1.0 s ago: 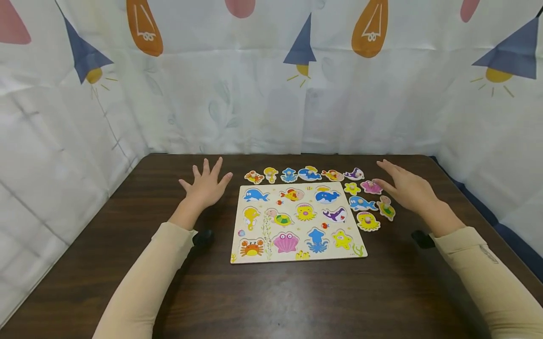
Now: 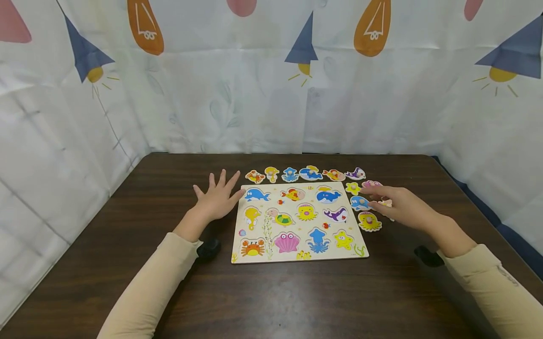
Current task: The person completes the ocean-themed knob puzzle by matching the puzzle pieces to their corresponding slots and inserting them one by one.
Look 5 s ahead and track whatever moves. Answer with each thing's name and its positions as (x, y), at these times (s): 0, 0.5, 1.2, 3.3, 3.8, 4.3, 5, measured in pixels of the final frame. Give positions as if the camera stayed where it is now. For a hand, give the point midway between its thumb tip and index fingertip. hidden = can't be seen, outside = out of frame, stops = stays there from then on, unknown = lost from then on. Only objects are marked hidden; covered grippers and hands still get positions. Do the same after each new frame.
yellow octopus puzzle piece: (369, 221) (369, 221) (369, 222) (359, 205) (338, 199) (322, 198) (309, 207)
right hand: (360, 200) (361, 216) (359, 222) (351, 207) (329, 201) (313, 201) (300, 208)

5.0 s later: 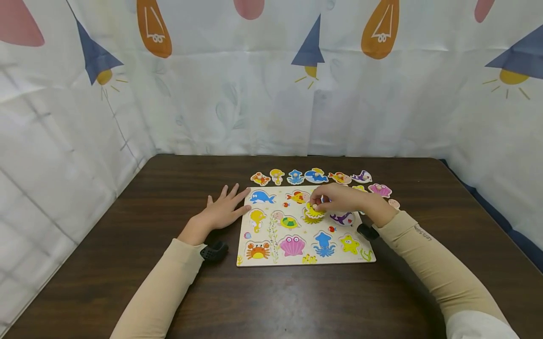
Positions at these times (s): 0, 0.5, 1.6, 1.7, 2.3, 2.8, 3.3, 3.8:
right hand: (306, 211) (304, 216) (302, 218) (302, 218) (306, 211) (322, 203) (344, 197) (358, 198)

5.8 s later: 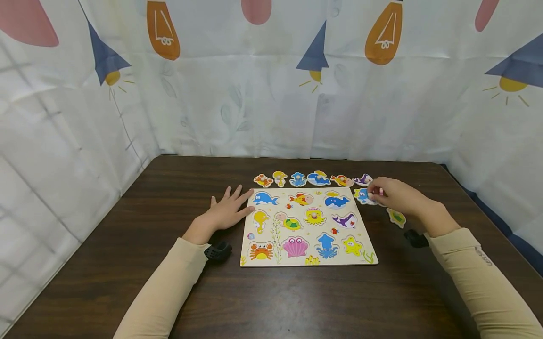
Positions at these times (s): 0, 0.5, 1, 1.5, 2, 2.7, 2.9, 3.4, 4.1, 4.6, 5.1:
blue shark puzzle piece: (367, 196) (357, 187) (334, 186) (306, 183) (282, 191) (267, 197) stops
right hand: (364, 199) (351, 188) (326, 186) (298, 185) (273, 192) (258, 197) (255, 198) (252, 199) (254, 200) (254, 198) (267, 191)

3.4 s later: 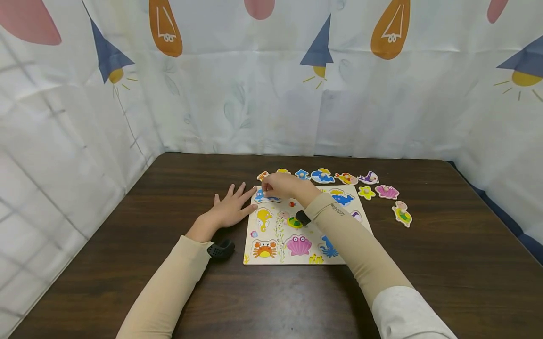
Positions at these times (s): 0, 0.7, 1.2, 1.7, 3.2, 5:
right hand: (255, 197) (257, 197) (257, 196) (270, 189) (353, 188) (362, 192)

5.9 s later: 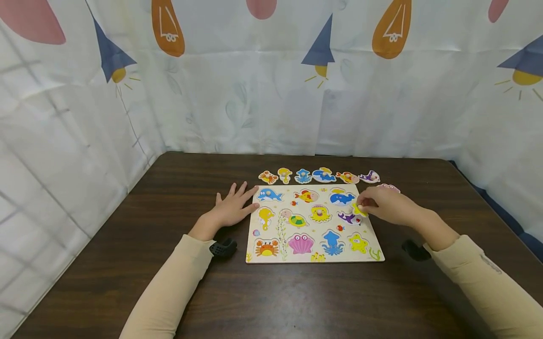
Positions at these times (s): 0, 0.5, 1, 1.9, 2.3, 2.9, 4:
yellow starfish puzzle piece: (361, 208) (358, 229) (358, 241) stops
right hand: (353, 211) (351, 231) (352, 244) (351, 247) (351, 246) (369, 204) (389, 191)

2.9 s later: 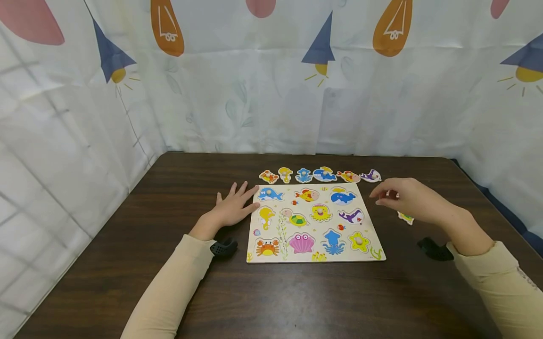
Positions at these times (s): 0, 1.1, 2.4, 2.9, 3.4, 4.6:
pink seashell puzzle piece: (389, 189) (389, 189) (389, 189) (390, 187) (386, 184) (353, 198)
right hand: (370, 204) (390, 190) (384, 189) (385, 186) (380, 183) (346, 199)

